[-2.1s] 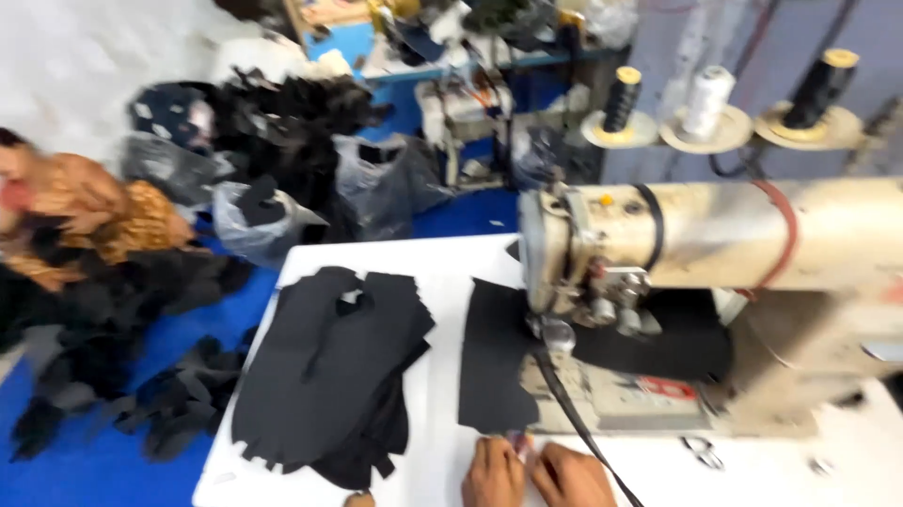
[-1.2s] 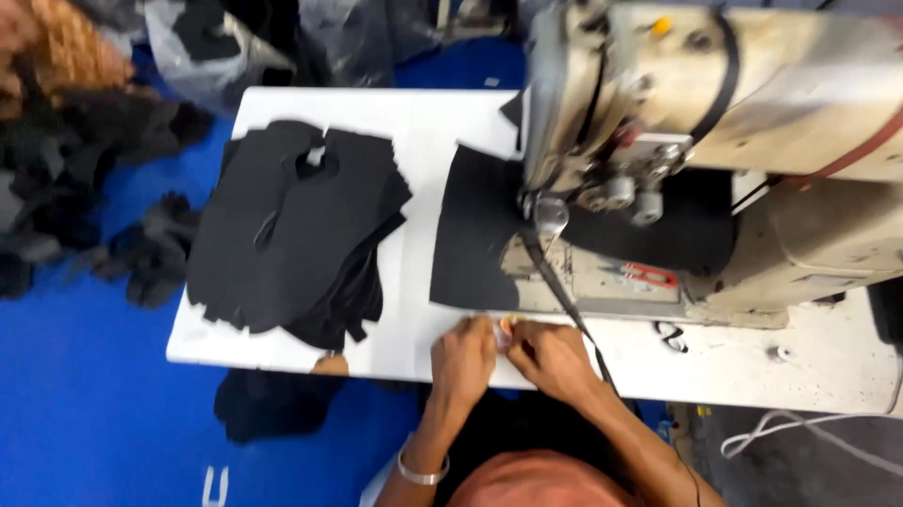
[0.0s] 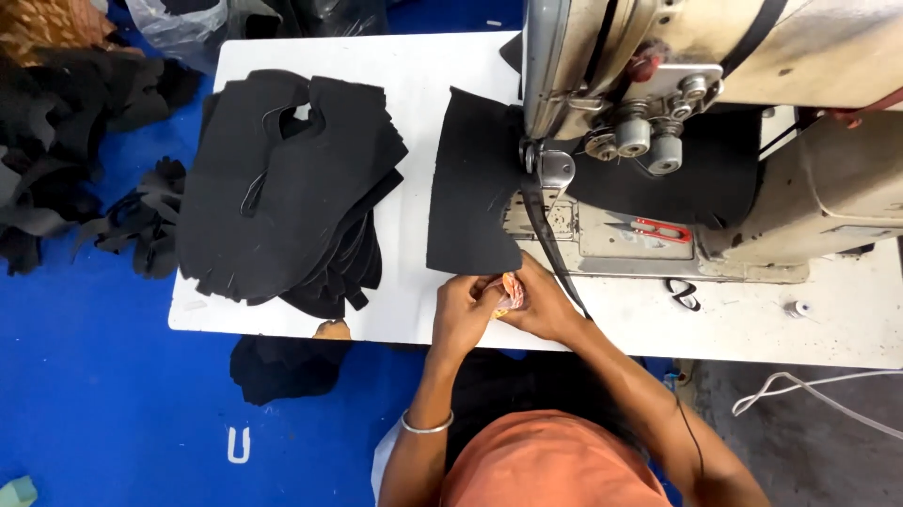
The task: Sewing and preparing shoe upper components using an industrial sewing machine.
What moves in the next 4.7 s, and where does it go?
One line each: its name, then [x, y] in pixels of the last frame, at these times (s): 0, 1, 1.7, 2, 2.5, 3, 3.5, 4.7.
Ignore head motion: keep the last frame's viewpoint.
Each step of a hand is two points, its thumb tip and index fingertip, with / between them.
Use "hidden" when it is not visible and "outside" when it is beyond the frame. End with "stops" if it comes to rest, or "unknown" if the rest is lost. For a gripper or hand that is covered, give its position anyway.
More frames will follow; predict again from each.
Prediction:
small colorful orange sachet: [509, 293] [512, 287] [525, 278] [527, 280] [516, 284] [518, 288] [523, 288] [503, 279]
left hand: [502, 288]/[502, 274] [506, 304]/[515, 309] [508, 298]/[512, 283] [474, 299]/[481, 288] [505, 299]/[509, 290] [512, 304]/[517, 298] [516, 305]/[518, 304] [501, 290]/[509, 286]
right hand: [490, 314]/[492, 270] [535, 278]/[527, 280] [541, 269]/[533, 263] [544, 270]/[536, 265] [533, 278]/[525, 278] [537, 274]/[525, 275] [534, 276]/[524, 270] [536, 261]/[519, 259]

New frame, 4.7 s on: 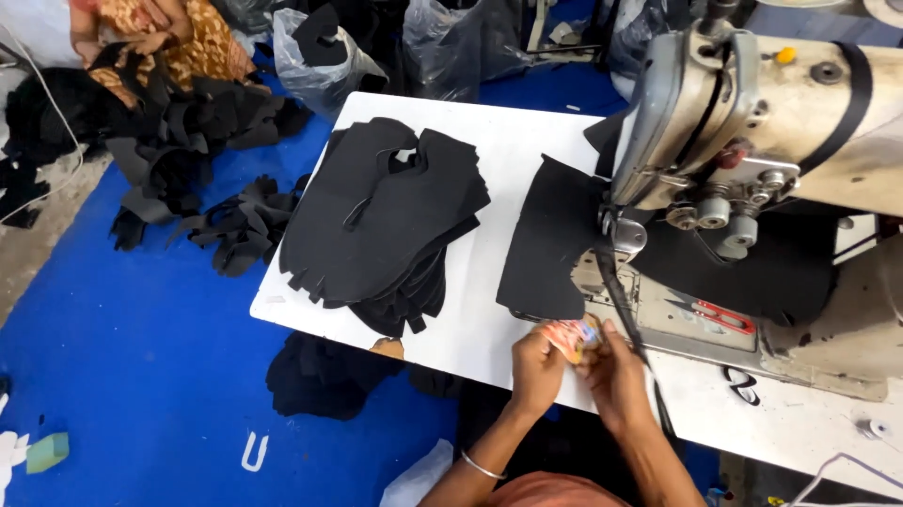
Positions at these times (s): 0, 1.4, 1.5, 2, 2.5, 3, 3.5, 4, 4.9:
small colorful orange sachet: [571, 335] [590, 339] [591, 340] [618, 337] [586, 340] [576, 341] [570, 341] [566, 337] [578, 338]
left hand: [570, 344]/[579, 341] [581, 354]/[587, 348] [581, 355]/[587, 348] [610, 376]/[616, 360] [591, 376]/[589, 357] [572, 351]/[574, 346] [573, 359]/[574, 344] [571, 361]/[567, 351] [575, 362]/[577, 355]
right hand: [605, 326]/[587, 322] [607, 330]/[567, 326] [605, 332]/[573, 327] [623, 335]/[605, 314] [599, 322]/[575, 328] [594, 329]/[550, 327] [588, 326]/[554, 327] [586, 329]/[561, 328] [596, 329]/[573, 325]

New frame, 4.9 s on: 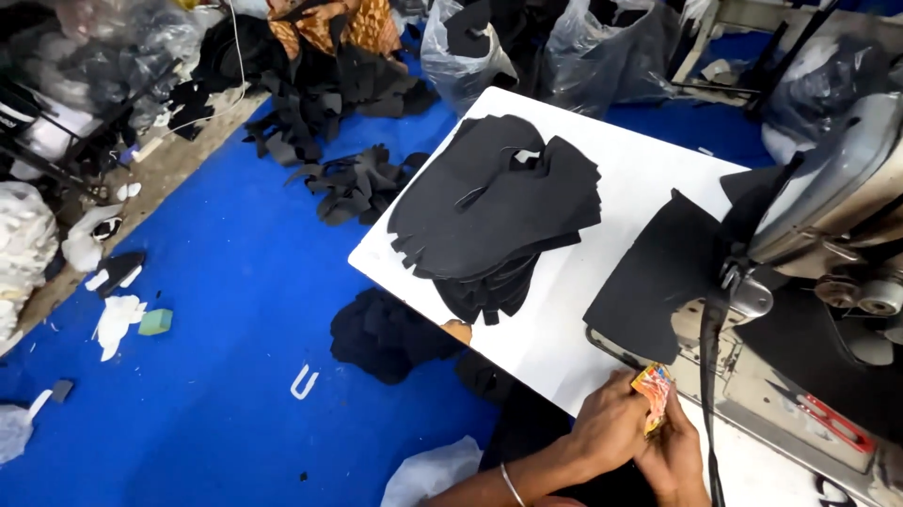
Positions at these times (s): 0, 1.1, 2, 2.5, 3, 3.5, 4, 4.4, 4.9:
small colorful orange sachet: [652, 392] [674, 381] [676, 377] [662, 379] [641, 386] [532, 285] [519, 292] stops
pinch of brown flakes: hidden hidden [673, 418] [656, 435] [641, 450] [668, 456] [668, 456] [662, 448] hidden
left hand: [645, 416]/[648, 408] [661, 414]/[667, 403] [670, 407]/[677, 395] [663, 411]/[673, 396] [633, 399]/[625, 391] [517, 285]/[515, 275] [644, 464]/[623, 451] [631, 447]/[620, 441] [602, 411]/[609, 398]
right hand: [673, 389]/[647, 376] [690, 378]/[679, 359] [701, 372]/[684, 367] [678, 381]/[654, 361] [660, 401]/[630, 397] [701, 409]/[658, 390] [699, 411]/[663, 408] [709, 415]/[678, 404] [687, 407]/[658, 414]

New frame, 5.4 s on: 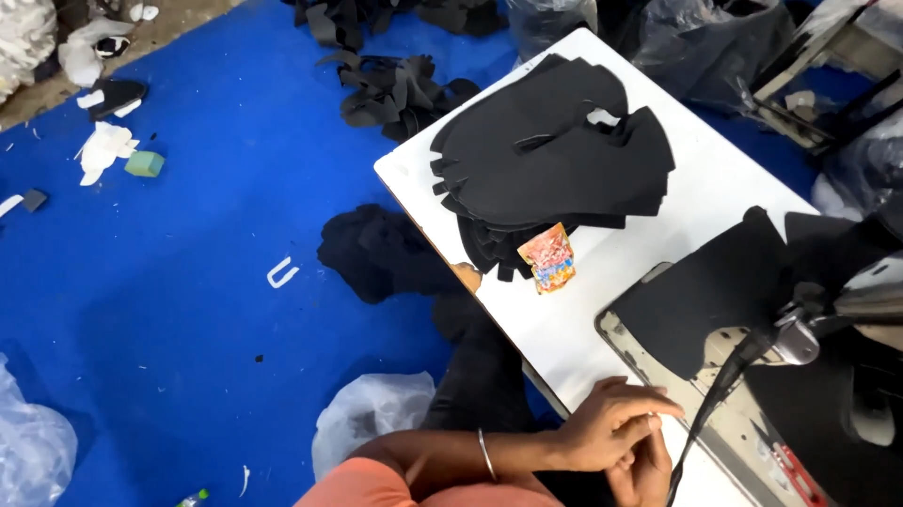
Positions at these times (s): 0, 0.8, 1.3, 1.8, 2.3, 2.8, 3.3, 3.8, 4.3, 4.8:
tiny white packet: hidden [655, 388] [655, 398] [648, 398] [647, 391] [643, 386] [677, 394] [682, 397] [642, 401] [635, 411]
left hand: [654, 415]/[672, 411] [642, 368]/[635, 369] [660, 405]/[663, 390] [654, 400]/[652, 394] [648, 397]/[647, 387] [640, 368]/[635, 373] [672, 429]/[672, 421] [665, 427]/[668, 423] [598, 390]/[613, 386] [631, 410]/[644, 398]
right hand: [659, 417]/[642, 404] [665, 401]/[661, 391] [660, 407]/[650, 389] [649, 406]/[640, 393] [648, 404]/[640, 397] [649, 399]/[647, 389] [681, 402]/[668, 392] [687, 403]/[682, 396] [651, 412]/[651, 397] [649, 416]/[640, 401]

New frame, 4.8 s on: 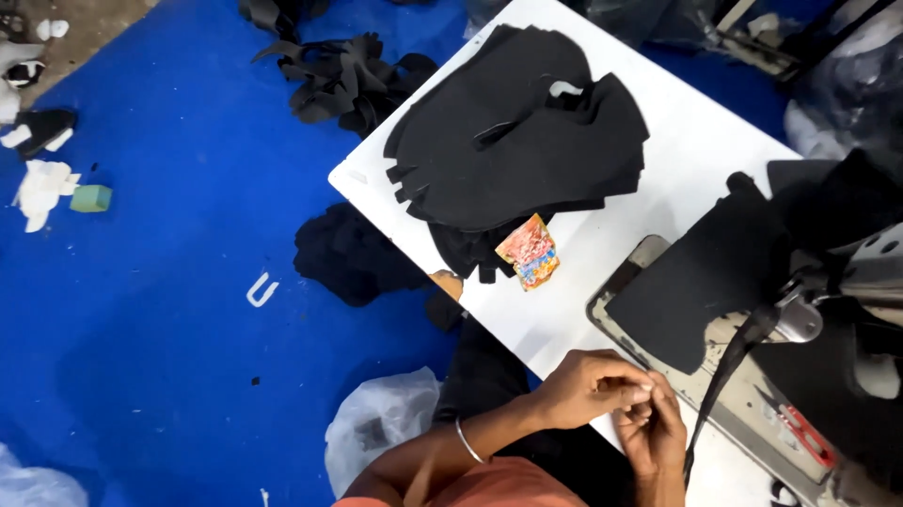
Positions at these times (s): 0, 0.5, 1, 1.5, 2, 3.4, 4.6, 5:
tiny white packet: [645, 389] [639, 387] [637, 384] [640, 391] [637, 384] [644, 370] hidden hidden
left hand: [640, 394]/[652, 380] [638, 390]/[651, 380] [637, 391]/[638, 381] [638, 400]/[631, 392] [641, 389]/[645, 380] [636, 367]/[625, 364] [493, 250]/[493, 254] [512, 279]/[512, 274]
right hand: [659, 387]/[648, 373] [653, 390]/[639, 379] [648, 388]/[637, 373] [653, 390]/[639, 390] [646, 386]/[638, 381] [658, 374]/[643, 360] [666, 374]/[638, 363] [659, 370]/[635, 360]

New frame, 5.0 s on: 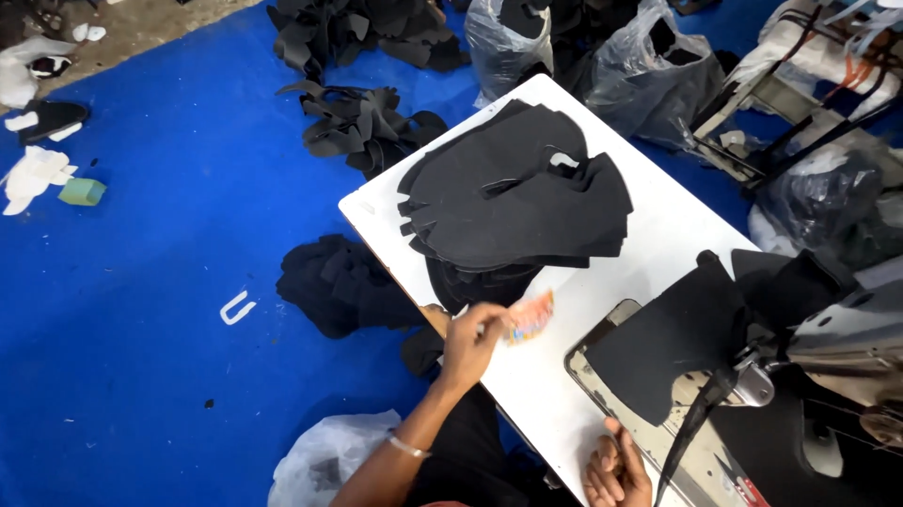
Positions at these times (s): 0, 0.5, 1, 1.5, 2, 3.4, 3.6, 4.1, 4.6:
small colorful orange sachet: [528, 317] [598, 433] [613, 423] [620, 430] [614, 466] [618, 461] [624, 462] [610, 463] [599, 463]
tiny white packet: hidden hidden [575, 414] [619, 430] [612, 460] hidden hidden hidden hidden
left hand: [507, 324]/[508, 320] [580, 424]/[590, 418] [597, 413]/[604, 409] [622, 442]/[628, 421] [618, 479]/[612, 456] [615, 466]/[608, 461] [619, 465]/[608, 460] [610, 475]/[622, 452] [591, 482]/[609, 464]
right hand: [629, 437]/[608, 423] [630, 453]/[618, 442] [632, 454]/[625, 441] [635, 460]/[629, 448] [628, 481]/[622, 467] [629, 470]/[621, 468] [630, 470]/[623, 469] [637, 467]/[634, 467] [587, 464]/[573, 454]

